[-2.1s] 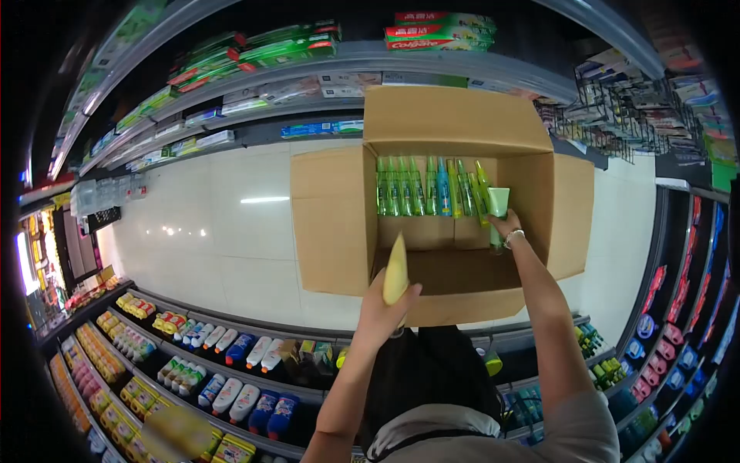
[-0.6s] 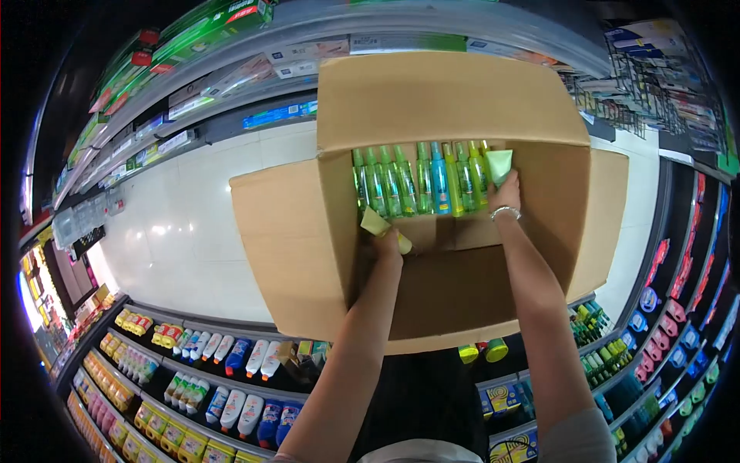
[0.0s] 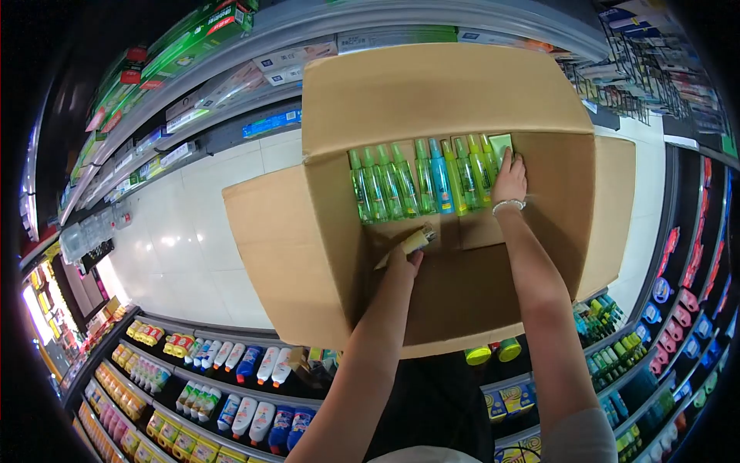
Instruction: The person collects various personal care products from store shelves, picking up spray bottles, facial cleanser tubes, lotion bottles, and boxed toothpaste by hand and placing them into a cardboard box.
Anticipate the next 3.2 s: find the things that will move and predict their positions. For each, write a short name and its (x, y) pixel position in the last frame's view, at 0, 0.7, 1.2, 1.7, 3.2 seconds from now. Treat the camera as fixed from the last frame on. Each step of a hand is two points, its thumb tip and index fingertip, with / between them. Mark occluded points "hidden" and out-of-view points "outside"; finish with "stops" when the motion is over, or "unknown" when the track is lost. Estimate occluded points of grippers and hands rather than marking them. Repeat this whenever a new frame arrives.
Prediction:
yellow cleanser tube: (407, 245) (403, 236) (442, 318) hidden hidden
pale green cleanser tube: (501, 153) (507, 167) (507, 167) hidden hidden
left hand: (403, 239)/(403, 244) (402, 240)/(407, 240) (408, 368)/(411, 358) (578, 419)/(583, 412) (631, 383)/(629, 383)
right hand: (507, 173)/(512, 150) (480, 208)/(486, 182) (456, 437)/(456, 425) (540, 442)/(546, 432) outside

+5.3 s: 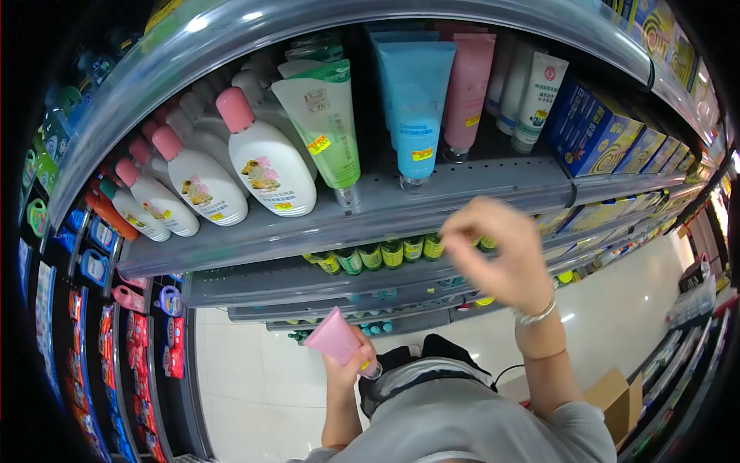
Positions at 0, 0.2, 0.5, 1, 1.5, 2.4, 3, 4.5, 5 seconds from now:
pink cleanser tube: (339, 341) (329, 343) (344, 332) (375, 334) (365, 338) (354, 339) (466, 305) (640, 403) hidden
blue cleanser tube: (416, 110) (416, 110) (416, 110) (416, 110) (416, 110) (450, 124) (581, 278) (630, 413) (596, 417)
left hand: (369, 349)/(362, 342) (359, 349)/(350, 343) (373, 343)/(364, 335) (396, 352)/(390, 331) (389, 350)/(382, 333) (378, 351)/(371, 342) (451, 334)/(447, 323) (627, 401)/(629, 400) (625, 396)/(630, 401)
right hand: (453, 239)/(457, 239) (593, 207)/(576, 187) (545, 223)/(533, 206) (546, 217)/(541, 195) (553, 182)/(557, 149) (409, 168)/(439, 143) (559, 280)/(564, 276) (624, 402)/(619, 411) (584, 418)/(583, 423)

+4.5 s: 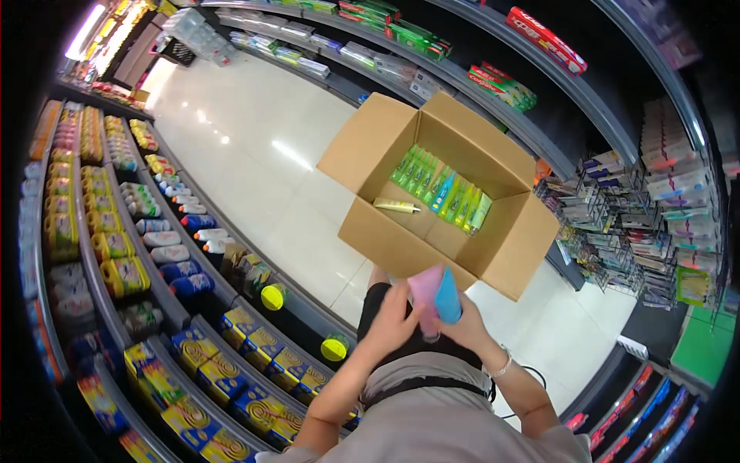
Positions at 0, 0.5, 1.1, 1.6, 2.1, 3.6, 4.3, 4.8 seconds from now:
blue cleanser tube: (447, 299) (422, 213) (421, 234) (408, 210) (408, 205) (439, 230) hidden hidden
left hand: (423, 307)/(413, 280) (375, 191)/(375, 167) (370, 183)/(380, 167) (370, 181)/(381, 166) (369, 182)/(380, 166) (449, 259)/(462, 257) (516, 426)/(518, 429) (546, 423)/(544, 422)
right hand: (430, 323)/(438, 294) (430, 228)/(434, 218) (432, 248)/(431, 233) (411, 224)/(414, 214) (413, 224)/(420, 210) (417, 369)/(418, 365) (471, 438)/(471, 436) outside/(498, 462)

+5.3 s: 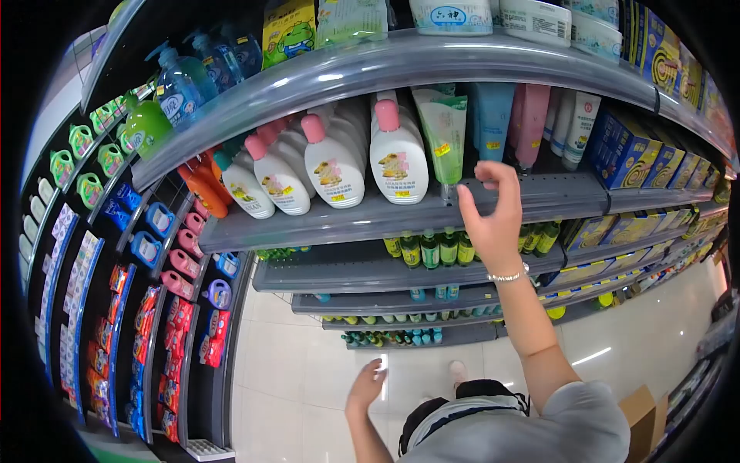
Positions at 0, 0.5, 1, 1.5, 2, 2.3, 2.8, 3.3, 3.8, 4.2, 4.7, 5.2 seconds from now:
green and white cleanser tube: (444, 139) (470, 153) (352, 312) (326, 323) (375, 316) (493, 334) (641, 381) (677, 339) (690, 350) (668, 421) (608, 446) (610, 457)
white lotion bottle with pink cap: (398, 160) (398, 160) (398, 160) (396, 160) (550, 325) (605, 436) (607, 420) (644, 364) (662, 361) (677, 368) (662, 407) (647, 423)
left hand: (384, 371)/(380, 361) (401, 359)/(397, 346) (376, 319)/(369, 307) (349, 340)/(345, 335) (382, 340)/(384, 335) (478, 351)/(481, 345) (614, 389)/(617, 382) (658, 340)/(644, 356) (658, 359)/(658, 359) (677, 369)/(678, 365) (663, 409)/(665, 404) (648, 425)/(649, 419)
right hand: (466, 189)/(484, 168) (459, 184)/(478, 151) (399, 326)/(390, 303) (400, 174)/(419, 151) (555, 350)/(561, 312) (610, 451)/(628, 421) (614, 424)/(610, 400) (650, 365)/(644, 356) (667, 359)/(661, 362) (649, 422)/(646, 434) (585, 444)/(584, 448) (600, 434)/(595, 437)

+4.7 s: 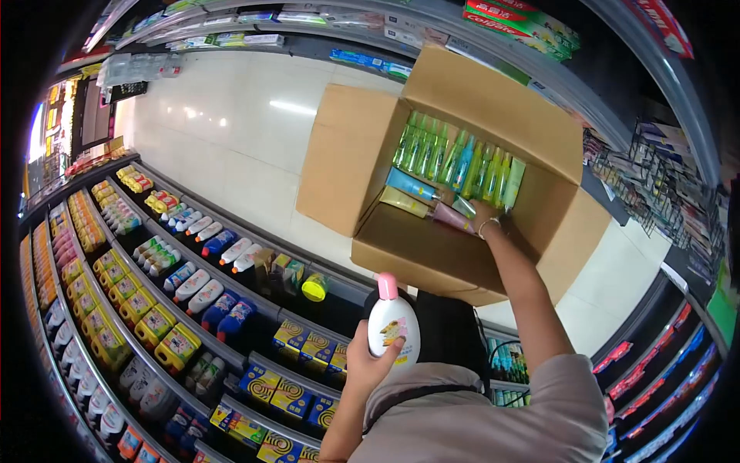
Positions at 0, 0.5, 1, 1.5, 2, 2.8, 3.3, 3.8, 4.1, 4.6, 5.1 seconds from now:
green and white cleanser tube: (459, 205) (482, 206) (482, 206) (482, 206) (482, 206) hidden hidden hidden hidden hidden hidden
white lotion bottle with pink cap: (393, 330) (417, 277) (447, 197) (409, 152) (415, 147) stops
left hand: (400, 338)/(383, 329) (424, 285)/(407, 277) (440, 222)/(429, 209) (402, 257)/(401, 245) (398, 276)/(400, 261) (405, 363)/(411, 356) (515, 387)/(521, 382) (550, 426)/(552, 424) (553, 445)/(550, 444) outside outside
right hand: (473, 221)/(471, 203) (451, 226)/(453, 215) (443, 188)/(446, 178) (402, 138)/(414, 133) (439, 181)/(443, 178) (458, 374)/(463, 369) (474, 371)/(474, 366) (518, 387)/(518, 382) (514, 389)/(512, 385) (545, 395)/(542, 391) (538, 389)/(535, 384)

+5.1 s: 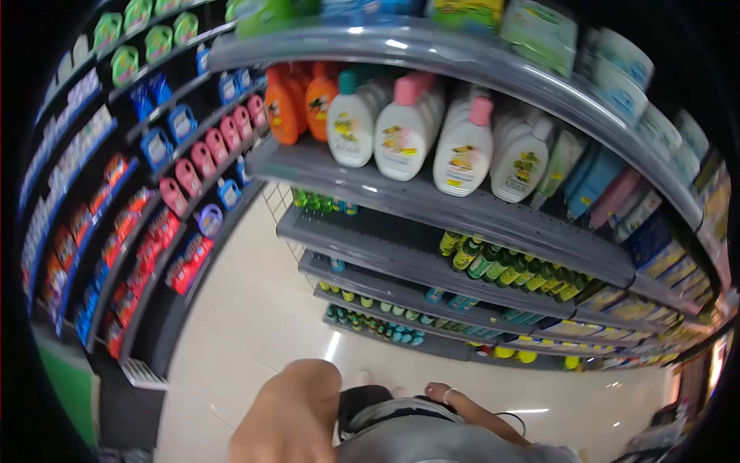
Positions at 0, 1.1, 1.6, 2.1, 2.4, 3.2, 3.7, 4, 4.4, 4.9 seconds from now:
white lotion bottle with pink cap: (464, 154) (432, 194) (336, 322) (328, 319) (351, 312) (455, 377) (495, 411) (539, 402) (584, 377) (592, 377)
white lotion bottle with pink cap: (401, 137) (401, 137) (401, 137) (401, 137) (449, 196) (512, 448) outside (553, 461) (595, 437) (600, 436)
left hand: outside (463, 211)/(458, 164) (342, 318)/(346, 308) (313, 290)/(339, 304) (356, 277)/(359, 302) (484, 365)/(474, 377) (521, 410)/(512, 413) (560, 401)/(554, 403) (601, 372)/(596, 376) (608, 368)/(605, 379)
right hand: (423, 391)/(425, 392) (435, 362)/(433, 360) (422, 203)/(425, 180) (392, 149)/(420, 133) (416, 202)/(459, 184) (526, 459)/(528, 429) outside/(538, 462) outside/(565, 453) (599, 447)/(601, 432) (604, 444)/(605, 431)

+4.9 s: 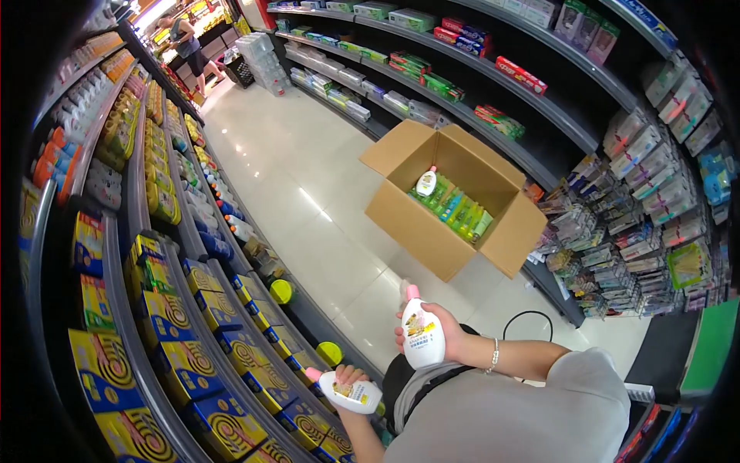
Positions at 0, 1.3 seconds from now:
white lotion bottle with pink cap: (349, 391) (388, 182)
white lotion bottle with pink cap: (422, 332) (445, 201)
left hand: (313, 374)/(337, 382) (391, 175)/(393, 179)
right hand: (422, 305)/(399, 317) (445, 195)/(447, 201)

